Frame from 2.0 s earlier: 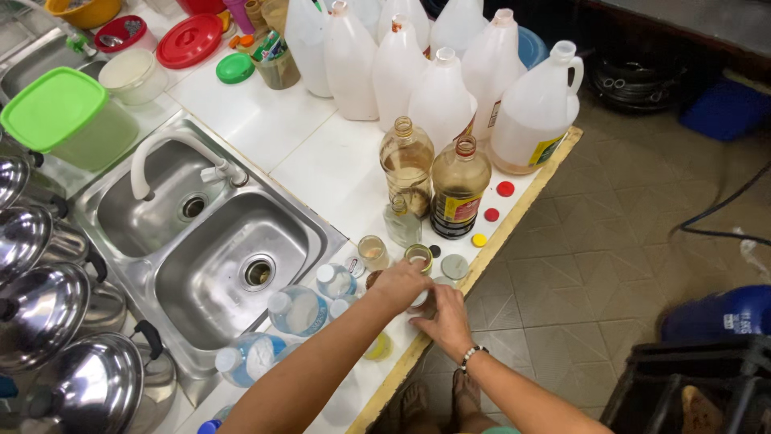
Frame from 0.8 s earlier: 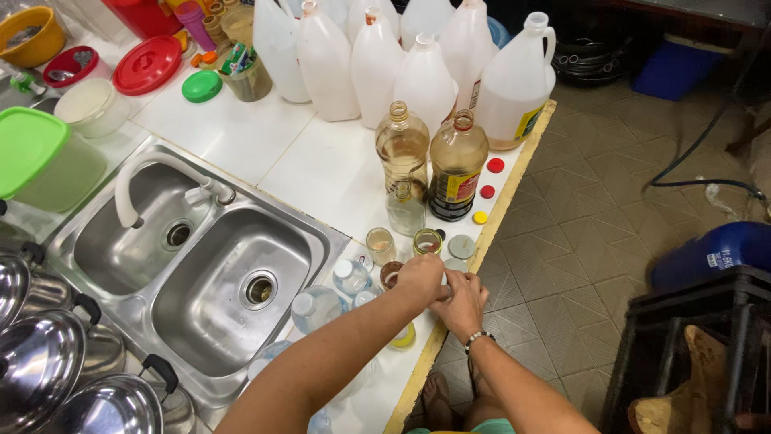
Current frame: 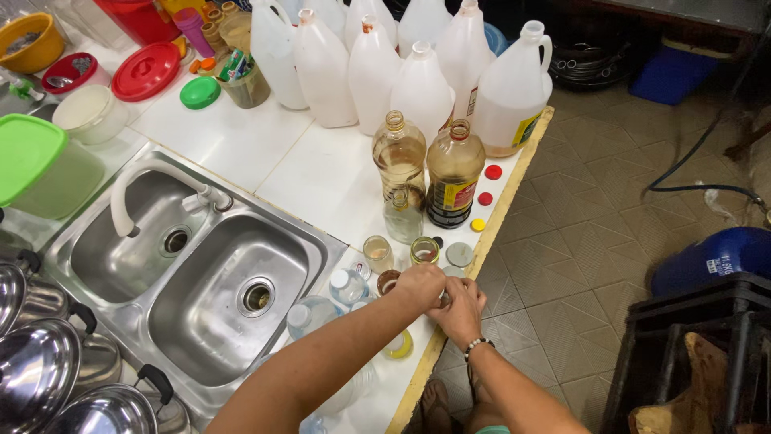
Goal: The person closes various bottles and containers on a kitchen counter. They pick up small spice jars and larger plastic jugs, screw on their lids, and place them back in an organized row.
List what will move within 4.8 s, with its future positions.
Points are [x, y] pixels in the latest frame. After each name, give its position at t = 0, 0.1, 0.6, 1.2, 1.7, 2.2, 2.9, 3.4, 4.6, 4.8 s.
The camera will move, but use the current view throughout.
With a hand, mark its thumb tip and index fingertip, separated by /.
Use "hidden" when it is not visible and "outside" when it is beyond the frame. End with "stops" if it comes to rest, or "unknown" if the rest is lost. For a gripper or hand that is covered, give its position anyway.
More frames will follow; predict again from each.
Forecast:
white jar lid: [442, 294] [441, 295] [426, 286] stops
grey jar lid: [454, 272] [454, 272] [449, 278] [381, 282] [397, 283] [409, 275] [388, 253] [381, 241] hidden hidden
small brownish glass jar: [389, 283] [389, 283] [389, 283] [389, 283] [392, 298] [405, 290] [383, 272] [382, 263] [392, 296] [393, 296]
left hand: [437, 302]/[432, 285] [435, 303]/[432, 284] [421, 254]/[406, 241] [372, 256]/[378, 247] [390, 285]/[393, 270] [397, 302]/[397, 267] [399, 264]/[375, 260] [385, 268]/[379, 234] [395, 296]/[393, 264] [396, 291]/[396, 267]
right hand: [423, 310]/[435, 285] [426, 316]/[435, 283] [450, 298]/[447, 266] [392, 301]/[380, 267] [394, 308]/[396, 256] [400, 309]/[411, 240] [368, 289]/[395, 232] [367, 278]/[395, 231] [441, 245]/[436, 227] [460, 258]/[459, 242]

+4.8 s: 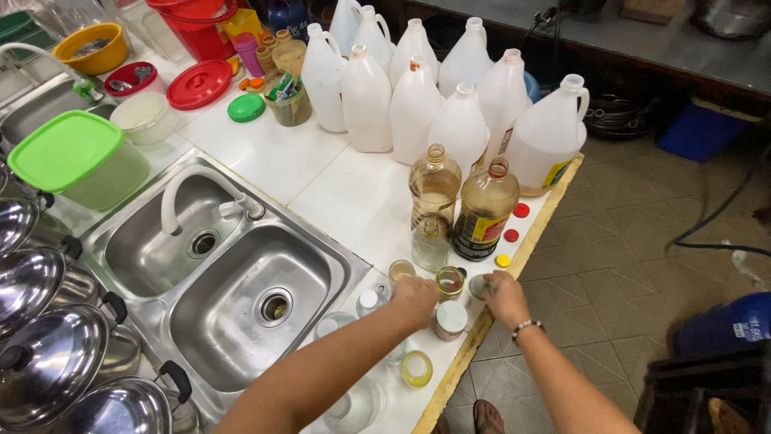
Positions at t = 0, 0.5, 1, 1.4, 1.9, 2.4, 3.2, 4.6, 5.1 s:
grey-green jar lid: [481, 287] [478, 292] [405, 256] [444, 271] [456, 283] [462, 283] [460, 278] [454, 275] [454, 275]
small white printed lid: hidden [382, 288] [382, 288] [382, 288] [382, 288] [382, 288] hidden [398, 260] [404, 261]
left hand: [419, 317]/[422, 293] [428, 325]/[426, 300] [392, 254]/[399, 243] [426, 265]/[443, 255] [450, 291]/[465, 277] [450, 296]/[468, 279] [450, 296]/[449, 271] [394, 278]/[406, 249] [403, 284]/[398, 257]
right hand: [485, 292]/[485, 276] [478, 301]/[481, 281] [406, 273]/[406, 247] [448, 289]/[445, 259] [454, 304]/[459, 266] [450, 304]/[454, 274] [453, 303]/[457, 265] [399, 281]/[408, 244] [406, 280]/[410, 244]

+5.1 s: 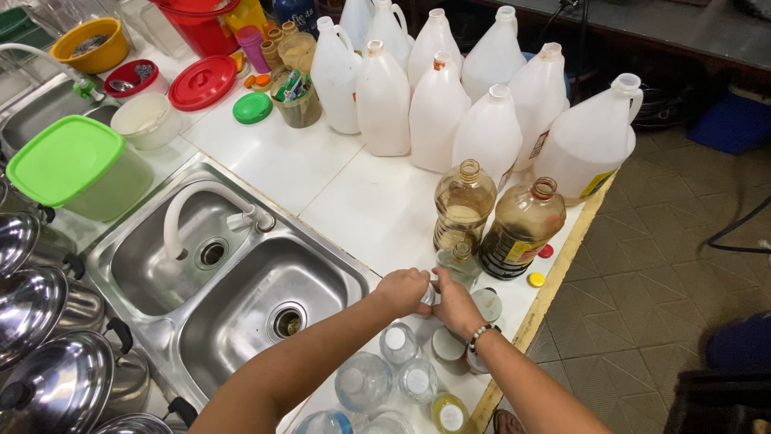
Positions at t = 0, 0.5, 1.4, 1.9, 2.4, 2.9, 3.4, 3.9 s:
small white printed lid: [429, 291] [402, 285] [400, 281] [422, 302] [428, 311] stops
small clear spice jar: [429, 304] [408, 301] [415, 306] [421, 313] [430, 321] stops
small black bottle cap: [490, 291] [490, 291] hidden hidden [502, 293] [472, 244] [469, 251] [469, 253]
left hand: [428, 315]/[420, 284] [407, 300]/[391, 286] [395, 306]/[411, 278] [414, 318]/[430, 290] [429, 316]/[435, 281] [459, 244]/[465, 228] [463, 264]/[482, 248] [465, 267]/[467, 246]
right hand: [430, 309]/[434, 269] [403, 323]/[407, 280] [405, 316]/[408, 273] [507, 292]/[498, 285] [500, 302]/[493, 290] [471, 257]/[467, 226] [463, 269]/[471, 232] [457, 267]/[470, 240]

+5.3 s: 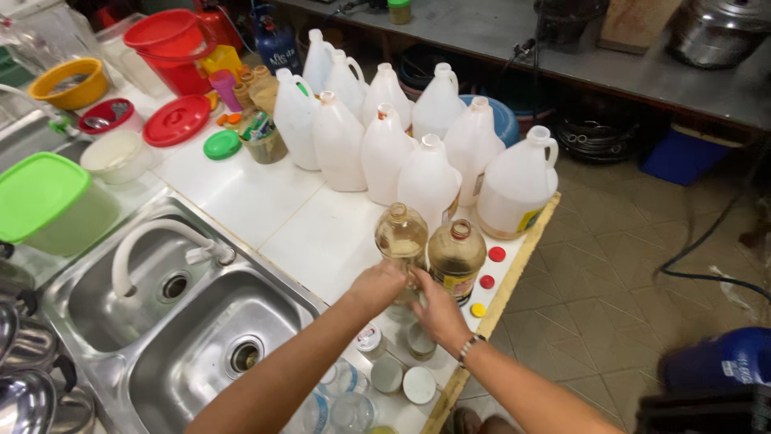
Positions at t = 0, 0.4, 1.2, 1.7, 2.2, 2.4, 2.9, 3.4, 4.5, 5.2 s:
yellow bottle cap: [478, 310] [478, 286] [478, 218] [477, 230] [472, 231] [478, 234] [479, 236] [474, 228] stops
small red bottle cap: [487, 282] [487, 282] [487, 282] [487, 282] [487, 282] [487, 282] [487, 282] [487, 282] [465, 204] [408, 210]
left hand: [395, 290]/[399, 279] [412, 260]/[412, 256] [471, 220]/[469, 201] [477, 242]/[491, 215] [471, 235]/[474, 216] [477, 249]/[493, 228] [481, 248]/[495, 227] [484, 242]/[469, 229] [400, 195]/[396, 183] [414, 218]/[420, 195]
right hand: [410, 302]/[416, 271] [489, 323]/[477, 305] [477, 230]/[474, 195] [479, 253]/[477, 195] [476, 258]/[475, 205] [472, 259]/[473, 207] [472, 263]/[472, 210] [477, 257]/[477, 207] [472, 212]/[468, 200] [418, 223]/[401, 180]

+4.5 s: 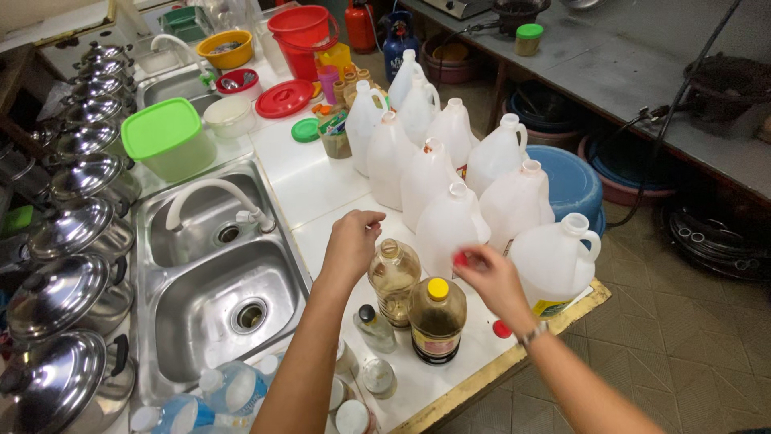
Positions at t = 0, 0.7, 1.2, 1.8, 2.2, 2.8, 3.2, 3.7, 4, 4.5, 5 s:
small red bottle cap: [460, 259] [390, 243] [393, 244] [388, 247] [393, 245] hidden hidden hidden hidden [396, 238] [396, 238]
wide red jug cap: [502, 328] [502, 328] [502, 328] [502, 328] [502, 328] [502, 328] [488, 326] [487, 332] [499, 260] [584, 210] [577, 218]
left hand: [379, 227]/[382, 215] [387, 254]/[402, 235] [389, 258]/[389, 239] [377, 237]/[392, 225] [395, 260]/[393, 241] [396, 247]/[401, 212] [407, 232]/[410, 209] [411, 230]/[412, 214] [442, 222]/[447, 204] [565, 220]/[587, 207] [569, 234]/[581, 219]
right hand: [460, 271]/[462, 257] [394, 260]/[396, 213] [392, 270]/[393, 246] [393, 270]/[393, 242] [392, 268]/[391, 244] [469, 280]/[474, 279] [499, 340]/[486, 315] [487, 345]/[483, 324] [495, 279]/[504, 252] [573, 226]/[594, 184] [566, 246]/[573, 216]

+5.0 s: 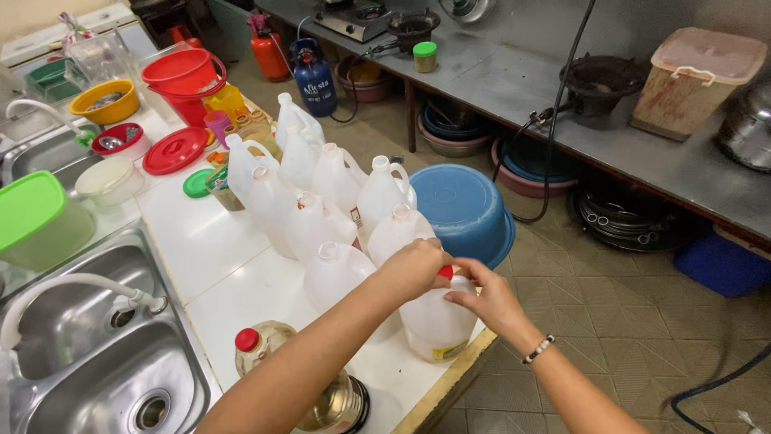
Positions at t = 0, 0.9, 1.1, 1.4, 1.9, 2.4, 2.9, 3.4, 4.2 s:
red jug cap: hidden hidden hidden hidden [475, 304] [453, 262] [424, 205] [330, 242] [338, 250]
left hand: [445, 286]/[456, 267] [441, 288]/[459, 280] [453, 273]/[432, 268] [443, 280]/[444, 269] [447, 274]/[446, 231] [385, 230]/[376, 213] [343, 211]/[345, 193] [331, 249]/[341, 236] [333, 267]/[349, 244]
right hand: [446, 297]/[451, 261] [435, 294]/[438, 274] [439, 295]/[439, 269] [436, 293]/[438, 276] [475, 311]/[470, 292] [475, 324]/[467, 311] [426, 218]/[425, 200] [330, 253]/[338, 212] [332, 280]/[348, 230]

